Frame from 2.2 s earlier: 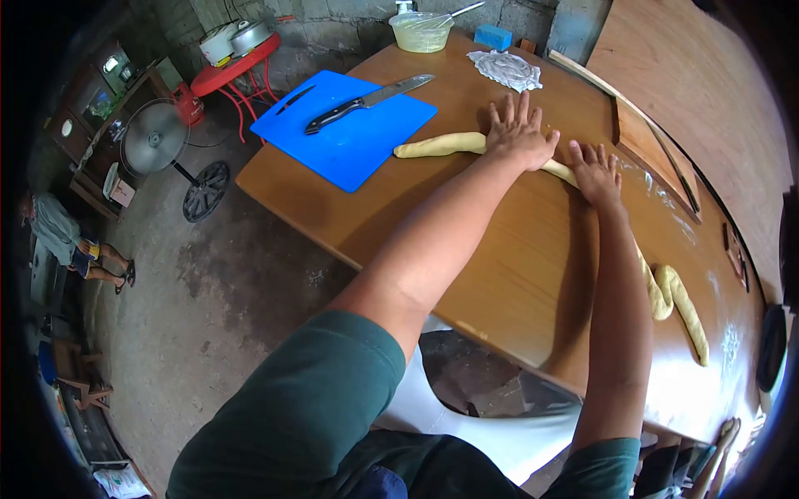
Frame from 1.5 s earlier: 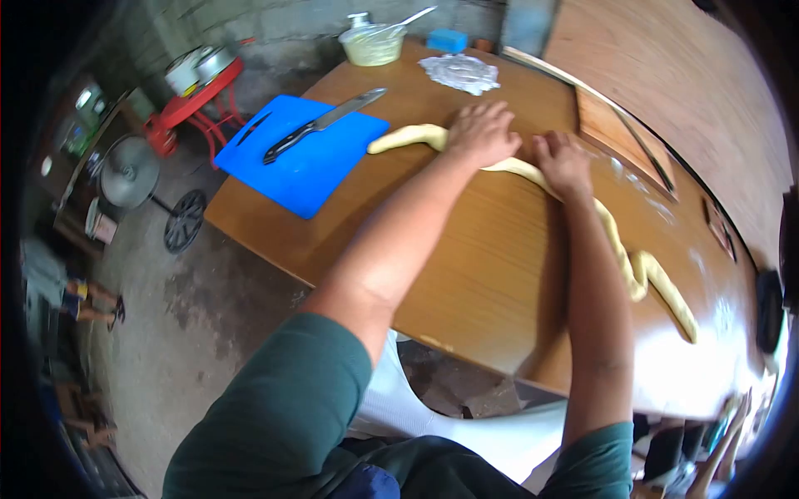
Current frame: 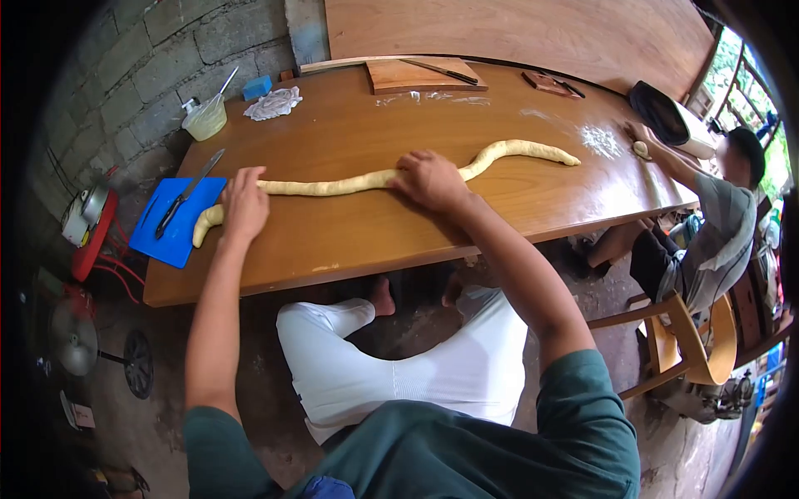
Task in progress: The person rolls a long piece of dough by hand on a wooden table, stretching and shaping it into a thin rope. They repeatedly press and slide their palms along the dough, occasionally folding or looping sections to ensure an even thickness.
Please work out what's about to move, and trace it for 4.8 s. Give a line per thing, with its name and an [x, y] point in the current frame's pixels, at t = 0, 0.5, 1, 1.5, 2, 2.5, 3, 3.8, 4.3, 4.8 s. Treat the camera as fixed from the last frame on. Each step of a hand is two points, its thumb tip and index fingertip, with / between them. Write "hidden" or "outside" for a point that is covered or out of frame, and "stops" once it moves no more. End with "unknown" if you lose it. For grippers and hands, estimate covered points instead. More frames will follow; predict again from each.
long yellow dough rope: [375, 180] [401, 158] [391, 135] [397, 164] [398, 173] [387, 164] [388, 141] [402, 133] [412, 150] [409, 137]
left hand: [260, 190]/[261, 169] [395, 144]/[382, 121] [378, 98]/[367, 90] [386, 169]/[381, 149] [316, 183]/[315, 175] [483, 173]/[472, 151] [462, 102]/[452, 90] [473, 156]/[470, 128] [506, 200]/[506, 171] [489, 111]/[475, 96]
right hand: [391, 185]/[399, 168] [404, 150]/[425, 137] [404, 93]/[418, 95] [403, 155]/[416, 142] [505, 166]/[508, 149] [476, 143]/[479, 134] [468, 93]/[479, 92] [478, 131]/[491, 126] [519, 183]/[529, 167] [522, 114]/[533, 110]

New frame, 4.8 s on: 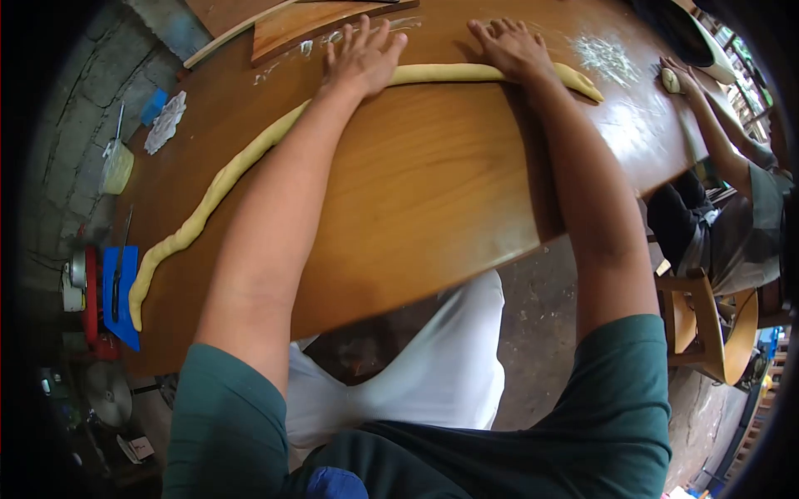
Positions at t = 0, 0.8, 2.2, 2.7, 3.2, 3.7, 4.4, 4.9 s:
long yellow dough rope: [297, 116] [291, 122] [268, 151] [269, 140] [281, 149] [347, 144] [379, 95] [357, 110]
left hand: [407, 40]/[386, 21] [396, 102]/[373, 72] [504, 13]/[483, 8] [536, 112]/[491, 59] [445, 216]/[435, 148] [606, 197]/[585, 138] [537, 34]/[515, 13] [549, 129]/[521, 72]
right hand: [472, 30]/[493, 21] [493, 69]/[515, 53] [501, 17]/[512, 11] [504, 80]/[509, 56] [616, 173]/[614, 154] [580, 157]/[591, 128] [541, 36]/[544, 24] [570, 110]/[580, 90]

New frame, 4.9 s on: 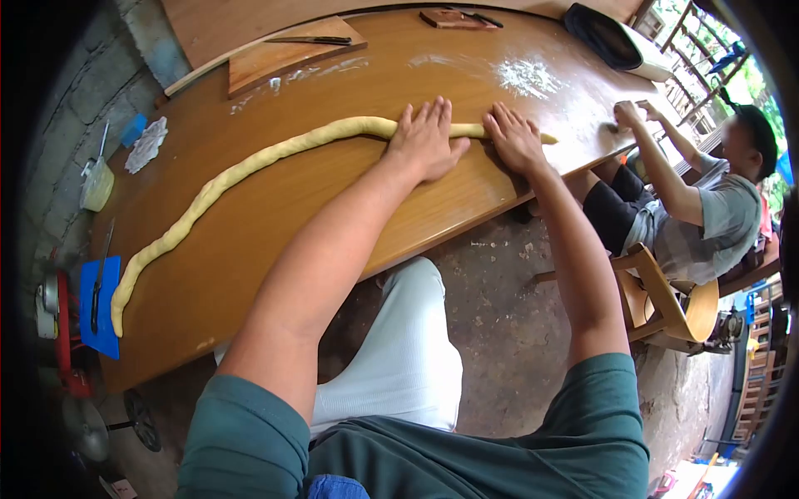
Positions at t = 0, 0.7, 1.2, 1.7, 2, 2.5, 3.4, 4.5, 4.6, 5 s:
long yellow dough rope: [318, 135] [268, 163] [293, 126] [282, 130] [263, 145] [253, 148] [320, 102] [242, 151] [245, 142] [237, 120]
left hand: [465, 137]/[443, 96] [380, 155]/[365, 117] [360, 55]/[347, 34] [358, 96]/[344, 77] [336, 176]/[328, 136] [316, 142]/[307, 115] [311, 86]/[299, 65] [233, 160]/[233, 137] [231, 149]/[232, 129] [220, 97]/[216, 84]
right hand: [486, 121]/[497, 105] [378, 142]/[404, 110] [370, 60]/[393, 47] [369, 91]/[379, 85] [382, 157]/[397, 124] [329, 123]/[369, 105] [342, 72]/[359, 67] [225, 178]/[257, 139] [230, 153]/[268, 123] [248, 86]/[274, 61]

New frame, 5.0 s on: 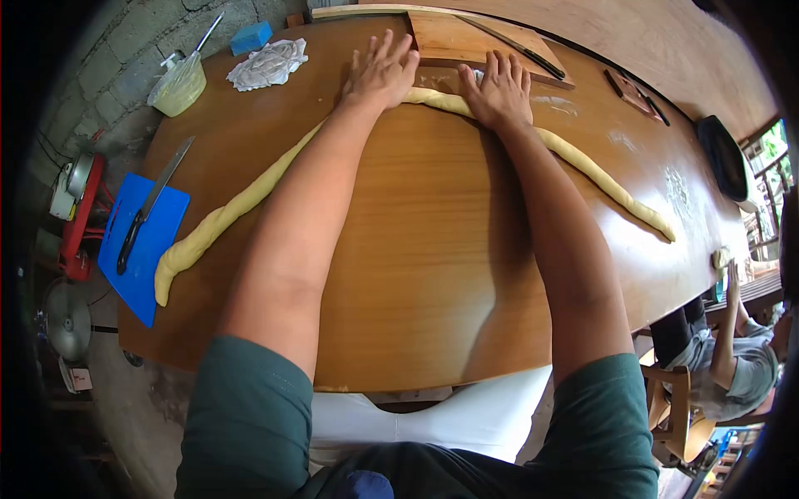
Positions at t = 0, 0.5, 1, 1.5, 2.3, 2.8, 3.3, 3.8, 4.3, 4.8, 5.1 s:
long yellow dough rope: [424, 96] [437, 125] [444, 254] [409, 135] [413, 134] [477, 283] [476, 304] [378, 163] [372, 177] [454, 267] [544, 260]
left hand: [419, 59]/[410, 37] [415, 111]/[398, 84] [401, 311]/[412, 257] [400, 104]/[386, 76] [393, 112]/[368, 83] [451, 308]/[461, 280] [348, 288]/[351, 239] [310, 125]/[304, 102] [301, 138]/[293, 113] [367, 279]/[365, 264] [429, 290]/[438, 246]
right hand: [463, 68]/[494, 54] [460, 132]/[475, 107] [492, 287]/[506, 255] [411, 117]/[438, 93] [424, 120]/[438, 96] [528, 284]/[539, 268] [371, 347]/[378, 285] [365, 122]/[409, 97] [340, 155]/[357, 116] [484, 270]/[496, 251] [571, 258]/[574, 245]

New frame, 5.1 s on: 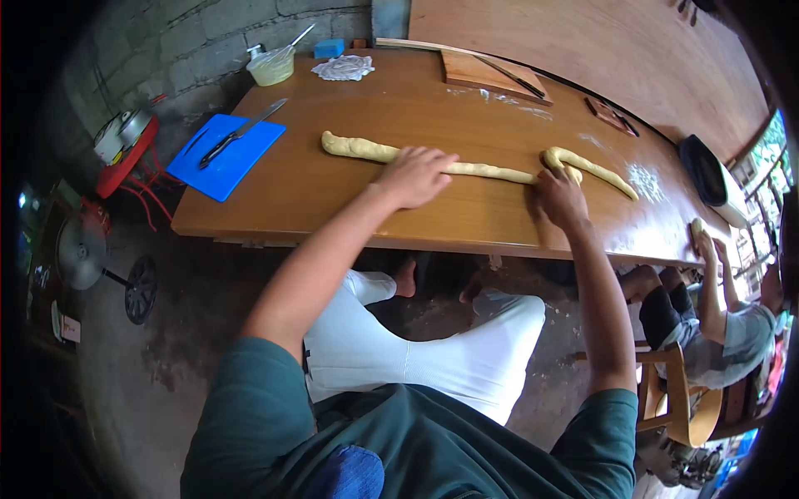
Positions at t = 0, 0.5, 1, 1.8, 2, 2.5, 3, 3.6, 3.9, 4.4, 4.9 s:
long yellow dough rope: [518, 176] [508, 166] [453, 129] [476, 165] [486, 165] [491, 156] [505, 147] [497, 145] [486, 165] [494, 166] [484, 147]
left hand: [448, 176]/[454, 155] [408, 132]/[406, 120] [394, 80]/[386, 77] [370, 170]/[376, 155] [370, 167]/[376, 146] [402, 124]/[394, 104] [398, 79]/[388, 68] [385, 135]/[369, 111] [347, 158]/[348, 145] [375, 173]/[376, 142] [362, 91]/[353, 82]
right hand: [541, 189]/[542, 181] [418, 129]/[449, 123] [431, 87]/[447, 86] [494, 171]/[491, 164] [499, 166]/[495, 150] [392, 113]/[420, 110] [405, 76]/[420, 76] [403, 147]/[421, 127] [491, 162]/[499, 160] [359, 173]/[380, 146] [374, 90]/[403, 85]

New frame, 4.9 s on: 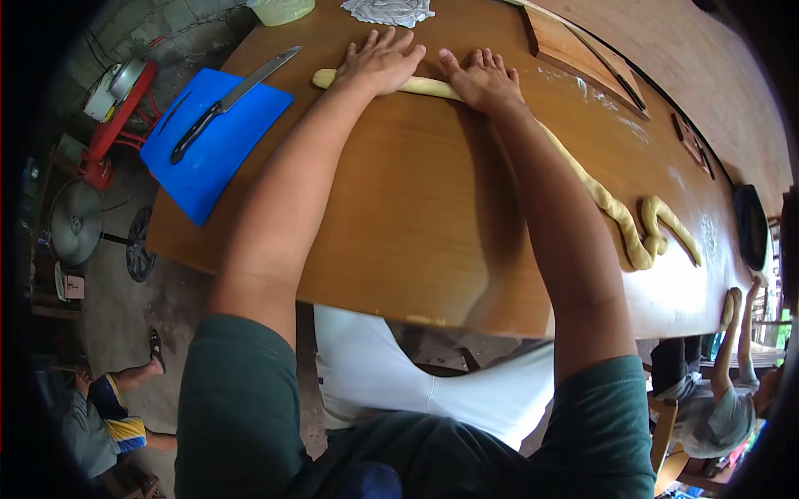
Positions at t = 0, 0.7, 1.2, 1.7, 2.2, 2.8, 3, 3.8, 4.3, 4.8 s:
long yellow dough rope: [584, 178] [593, 182] [629, 229] [626, 227] [612, 195] [609, 190] [621, 206] [622, 258] [563, 221] [576, 177]
left hand: [421, 50]/[405, 31] [415, 99]/[389, 61] [436, 214]/[448, 190] [499, 179]/[486, 130] [494, 52]/[473, 32] [480, 102]/[457, 58] [451, 172]/[436, 111] [277, 179]/[275, 166] [372, 135]/[371, 100] [395, 30]/[380, 3]
right hand: [442, 51]/[481, 49] [451, 117]/[479, 91] [592, 241]/[596, 220] [497, 170]/[527, 142] [505, 50]/[529, 52] [504, 110]/[519, 103] [498, 186]/[519, 159] [524, 235]/[535, 209] [395, 158]/[460, 115] [440, 35]/[473, 33]

